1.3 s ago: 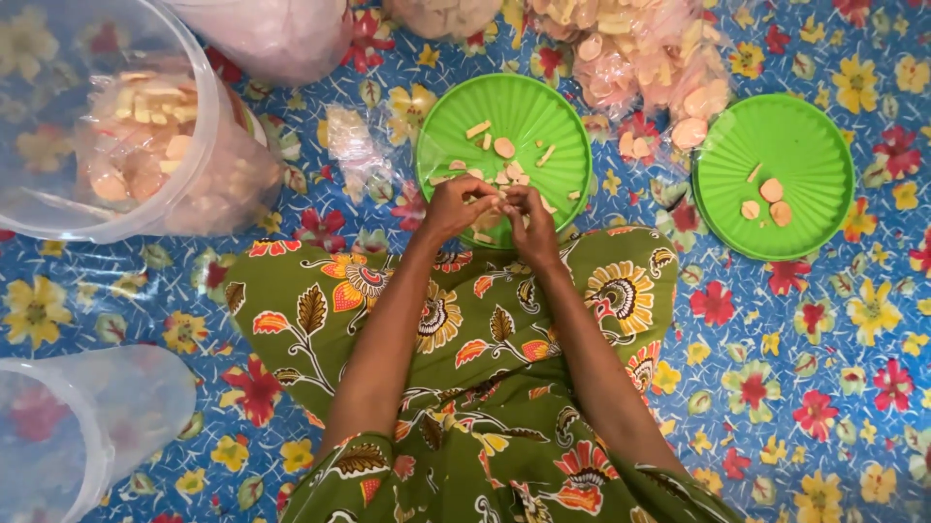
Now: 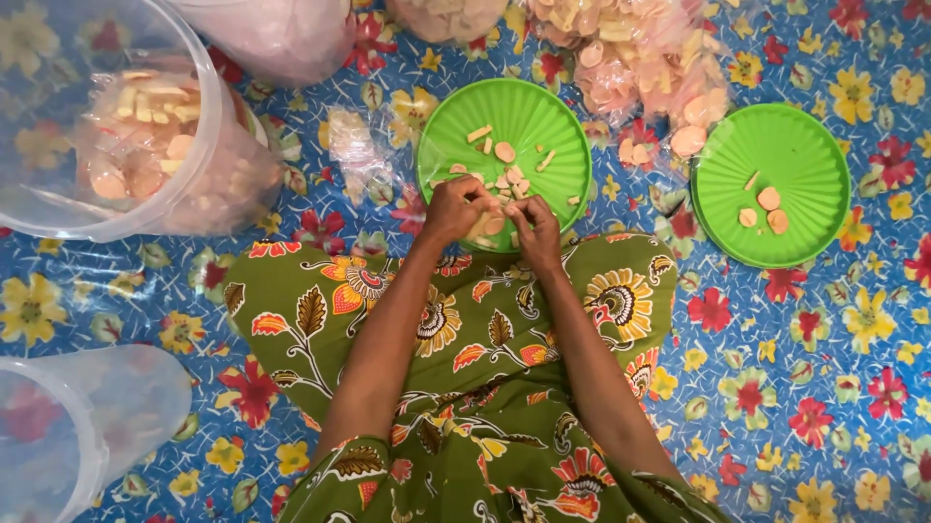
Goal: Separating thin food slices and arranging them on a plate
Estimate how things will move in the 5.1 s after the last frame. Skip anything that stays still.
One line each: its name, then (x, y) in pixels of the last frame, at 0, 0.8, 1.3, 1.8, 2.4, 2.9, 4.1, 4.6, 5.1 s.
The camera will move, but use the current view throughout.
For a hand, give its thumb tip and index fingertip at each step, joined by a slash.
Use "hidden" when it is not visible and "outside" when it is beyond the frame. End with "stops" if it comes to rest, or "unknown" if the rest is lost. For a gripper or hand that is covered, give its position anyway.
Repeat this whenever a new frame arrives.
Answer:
small clear packet filled with slices: (490, 219) (490, 200) (577, 123) (605, 86) stops
small empty clear plastic bag: hidden hidden hidden hidden hidden (373, 165) (494, 210) (502, 208) (505, 213)
left hand: (492, 204)/(487, 202) (458, 156)/(463, 154) (456, 157)/(461, 148) (456, 162)/(460, 153) (432, 157)/(435, 145) (378, 172)/(377, 152) (504, 202)/(504, 193) (503, 203)/(504, 193) (504, 209)/(502, 205)
right hand: (508, 206)/(509, 209) (516, 192)/(510, 200) (602, 117)/(598, 128) (596, 122)/(603, 108) (524, 208)/(524, 198) (516, 210)/(517, 199) (491, 227)/(501, 202) (506, 208)/(507, 203) (498, 216)/(504, 214)

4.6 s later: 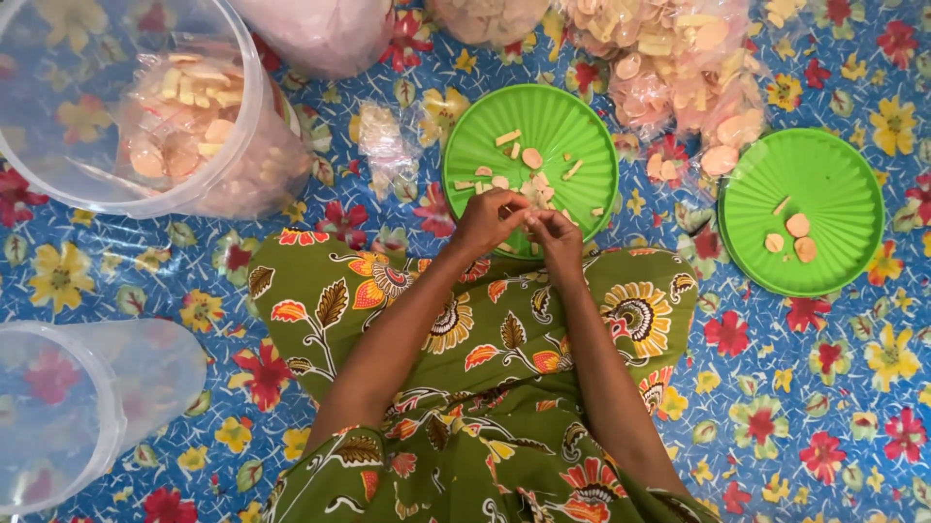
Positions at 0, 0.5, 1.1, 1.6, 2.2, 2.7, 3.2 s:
small empty clear plastic bag: (525, 216) (527, 222) (524, 229) (525, 218) (520, 191) (496, 162) (512, 183)
left hand: (526, 212)/(528, 202) (527, 219)/(525, 214) (522, 229)/(514, 230) (517, 215)/(523, 203) (510, 203)/(510, 188) (490, 169)/(483, 154) (503, 190)/(503, 175)
right hand: (529, 217)/(530, 212) (521, 224)/(526, 223) (530, 230)/(521, 229) (534, 231)/(528, 230) (555, 209)/(556, 200) (500, 197)/(504, 182) (530, 197)/(534, 191)

